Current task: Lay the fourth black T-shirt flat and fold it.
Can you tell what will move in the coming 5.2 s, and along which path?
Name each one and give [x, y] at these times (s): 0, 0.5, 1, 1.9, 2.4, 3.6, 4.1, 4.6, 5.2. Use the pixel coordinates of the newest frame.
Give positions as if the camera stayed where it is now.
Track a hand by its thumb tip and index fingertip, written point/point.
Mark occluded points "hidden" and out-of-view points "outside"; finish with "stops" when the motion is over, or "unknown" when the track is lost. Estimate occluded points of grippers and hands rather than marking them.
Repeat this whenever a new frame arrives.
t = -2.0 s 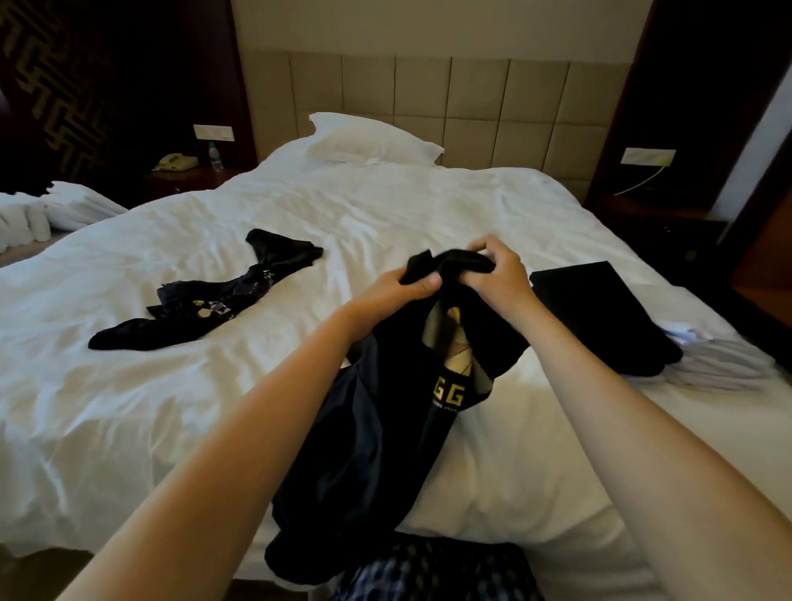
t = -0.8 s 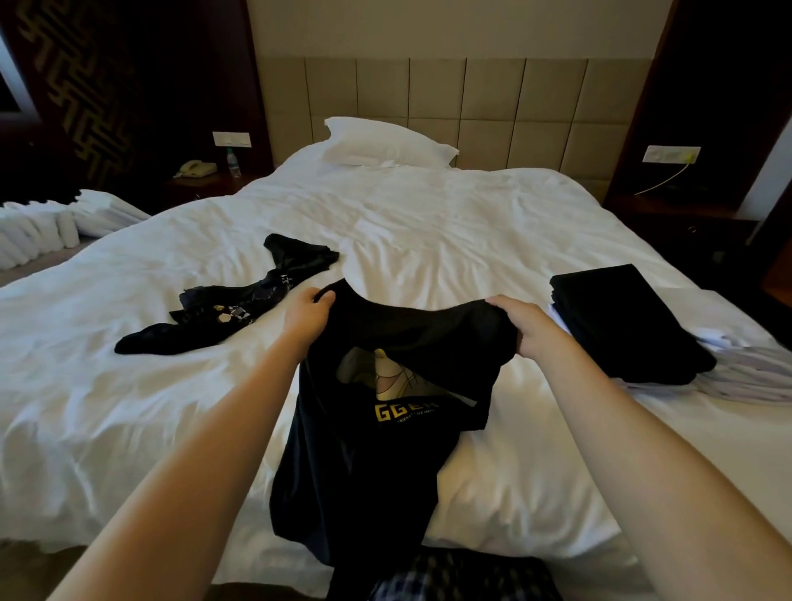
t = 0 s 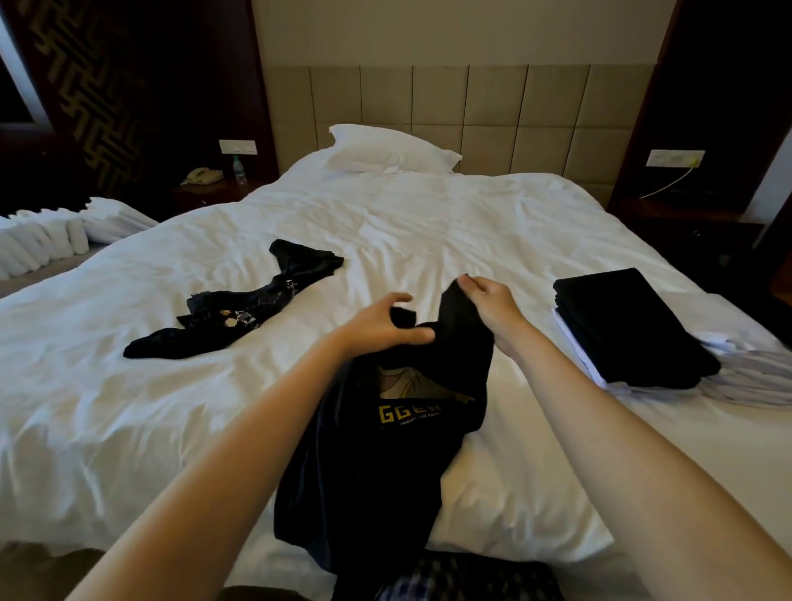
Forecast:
black Tigger T-shirt: [386, 427] [379, 417] [386, 418] [465, 454] [455, 450] [445, 438] [438, 417] [428, 395] [429, 429]
left hand: [432, 328]/[417, 302] [398, 262]/[407, 272] [418, 301]/[418, 312] [446, 312]/[440, 302] [384, 298]/[384, 290] [358, 264]/[353, 284] [362, 297]/[356, 305] [371, 259]/[364, 272] [432, 304]/[427, 314]
right hand: [456, 273]/[450, 297] [422, 348]/[424, 337] [431, 290]/[432, 293] [570, 327]/[575, 314] [569, 328]/[560, 311] [530, 287]/[525, 296] [514, 271]/[519, 290] [479, 266]/[488, 277] [437, 290]/[438, 316]

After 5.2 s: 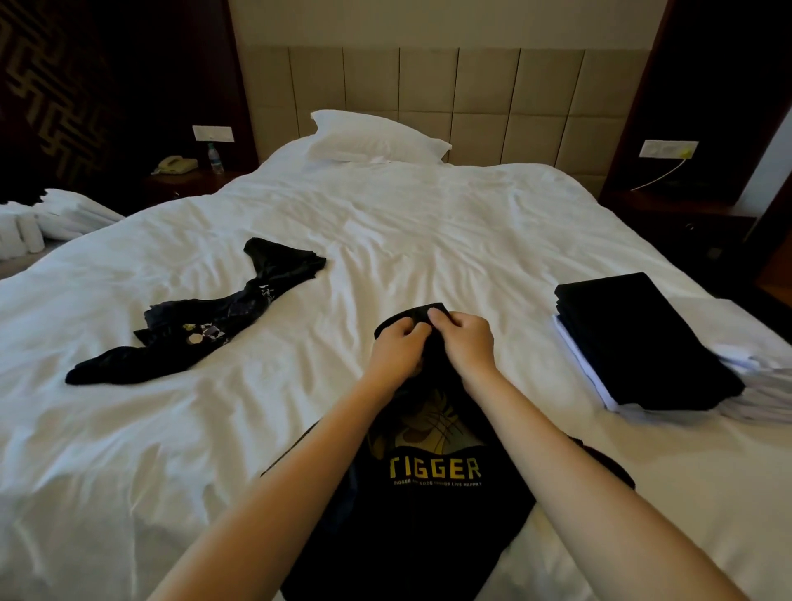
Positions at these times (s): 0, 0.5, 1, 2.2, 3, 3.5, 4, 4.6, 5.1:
black Tigger T-shirt: [423, 477] [427, 488] [425, 493] [441, 465] [438, 462] [427, 472] [425, 477] [417, 467] [430, 417]
left hand: [426, 325]/[420, 339] [454, 350]/[439, 365] [456, 346]/[437, 327] [499, 276]/[485, 276] [415, 271]/[403, 284] [353, 312]/[344, 323] [330, 327]/[325, 338] [326, 306]/[323, 314] [346, 244]/[347, 250]
right hand: [431, 308]/[432, 338] [446, 321]/[442, 353] [455, 348]/[435, 356] [510, 345]/[522, 329] [506, 407]/[502, 397] [478, 402]/[481, 400] [524, 381]/[514, 387] [525, 386]/[514, 385] [550, 320]/[542, 324]

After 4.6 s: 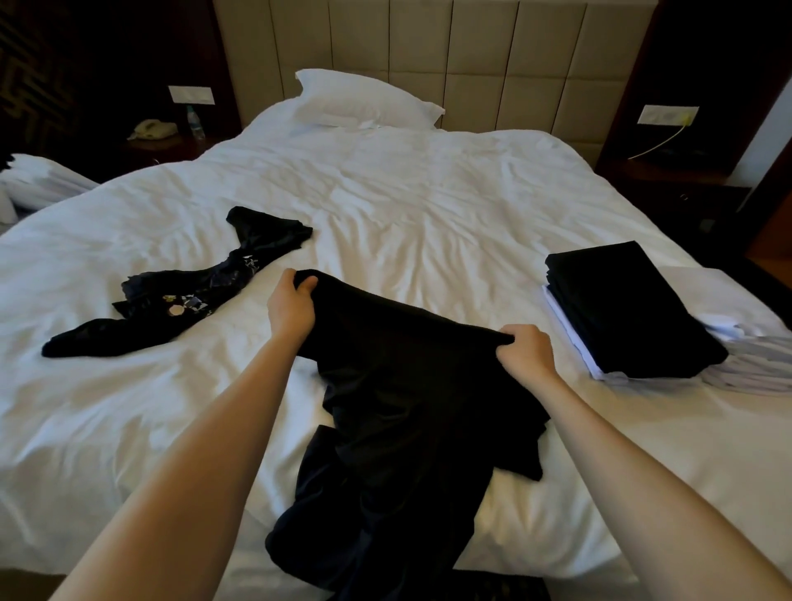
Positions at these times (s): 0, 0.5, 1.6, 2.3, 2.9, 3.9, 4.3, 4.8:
black Tigger T-shirt: [402, 434] [416, 385] [416, 331] [412, 334] [413, 337] [369, 287] [226, 215] [150, 63]
left hand: [308, 274]/[305, 283] [328, 208]/[328, 214] [390, 255]/[380, 236] [375, 251]/[336, 260] [338, 296]/[345, 286] [305, 195]/[298, 192] [156, 63]/[149, 58] outside
right hand: [511, 354]/[500, 353] [538, 287]/[529, 292] [496, 278]/[505, 261] [458, 260]/[463, 235] [394, 288]/[399, 286] [336, 247]/[348, 240] [300, 196]/[301, 168] outside

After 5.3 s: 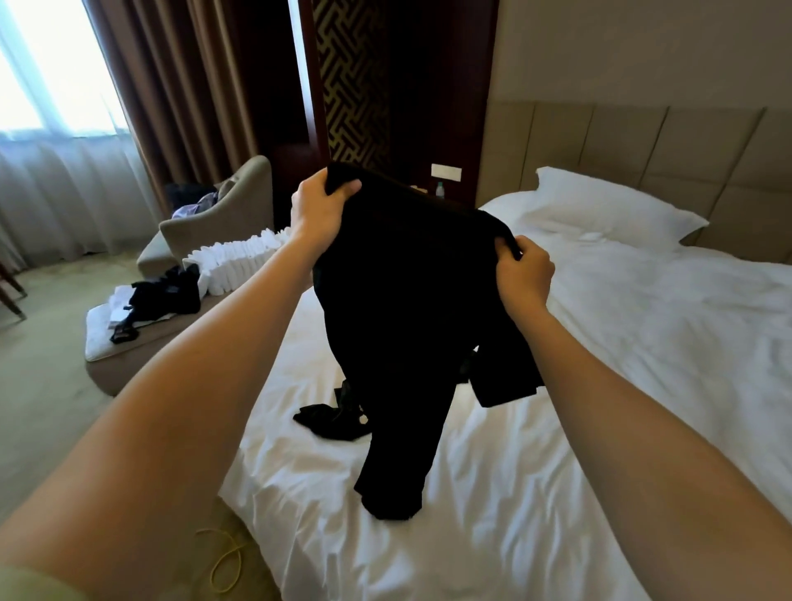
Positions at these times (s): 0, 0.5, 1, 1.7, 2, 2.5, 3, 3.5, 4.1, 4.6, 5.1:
black Tigger T-shirt: [408, 328] [469, 386] [515, 425] [531, 411] [539, 410] [538, 417] [539, 420] [538, 409] [535, 411] [527, 426] [521, 451]
left hand: [355, 176]/[358, 174] [412, 205]/[409, 204] [480, 280]/[477, 286] [542, 309]/[540, 311] [553, 317]/[546, 321] [550, 332]/[544, 336] [562, 355]/[571, 343] [644, 420]/[638, 418] [675, 431]/[672, 437] [605, 417]/[612, 417] [523, 434]/[525, 428]
right hand: [502, 234]/[502, 260] [567, 258]/[570, 287] [622, 340]/[644, 365] [628, 362]/[625, 377] [635, 367]/[634, 379] [624, 376]/[623, 382] [638, 413]/[644, 412] [652, 409]/[654, 421] [665, 437]/[658, 435] [642, 458]/[654, 470] [548, 476]/[551, 483]

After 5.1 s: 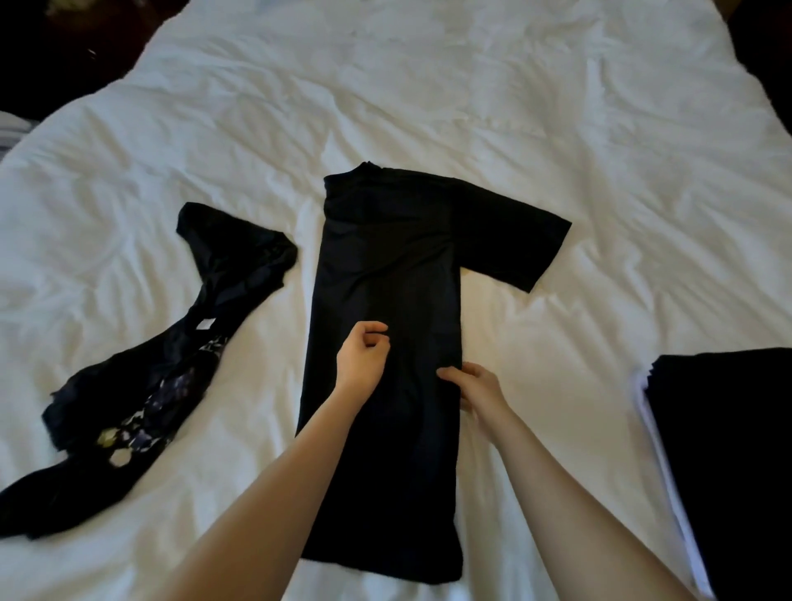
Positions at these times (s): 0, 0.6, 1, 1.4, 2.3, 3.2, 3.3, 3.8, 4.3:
black Tigger T-shirt: [390, 353] [382, 372] [380, 412] [377, 463] outside [399, 595] [399, 595] [401, 446] [399, 385]
left hand: [382, 338]/[383, 326] [341, 449]/[337, 443] [340, 478]/[335, 475] [313, 523]/[316, 521] outside outside/[333, 594] outside/[365, 556] [466, 411]/[459, 373] [502, 339]/[495, 308]
right hand: [435, 372]/[441, 372] [408, 466]/[410, 458] [411, 522]/[405, 495] [427, 536]/[422, 538] outside outside [502, 582]/[505, 586] [511, 390]/[511, 387] [560, 335]/[559, 328]

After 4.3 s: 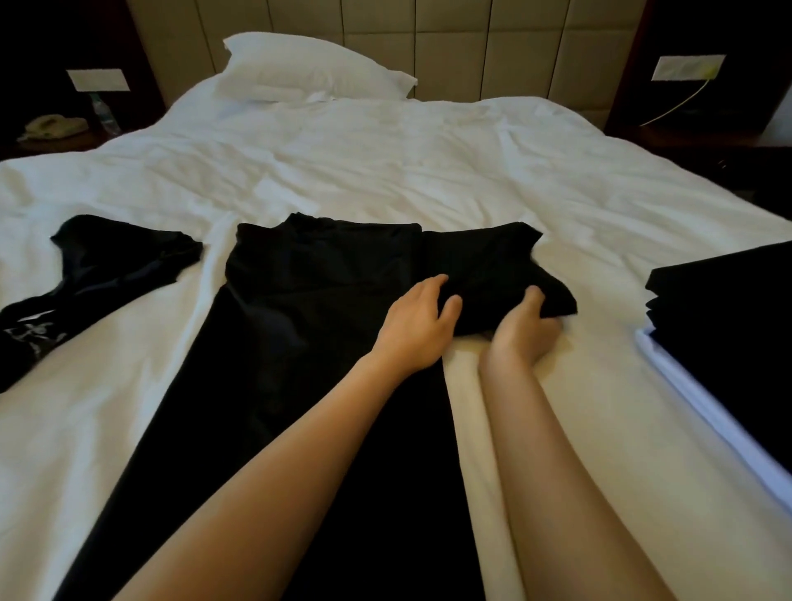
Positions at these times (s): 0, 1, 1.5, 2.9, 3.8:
black Tigger T-shirt: [328, 397] [353, 388] [340, 403] outside outside
left hand: [456, 292]/[442, 267] [333, 293]/[306, 276] [295, 340]/[283, 280] outside outside
right hand: [527, 289]/[525, 293] [381, 258]/[368, 240] [322, 321]/[320, 293] outside unknown

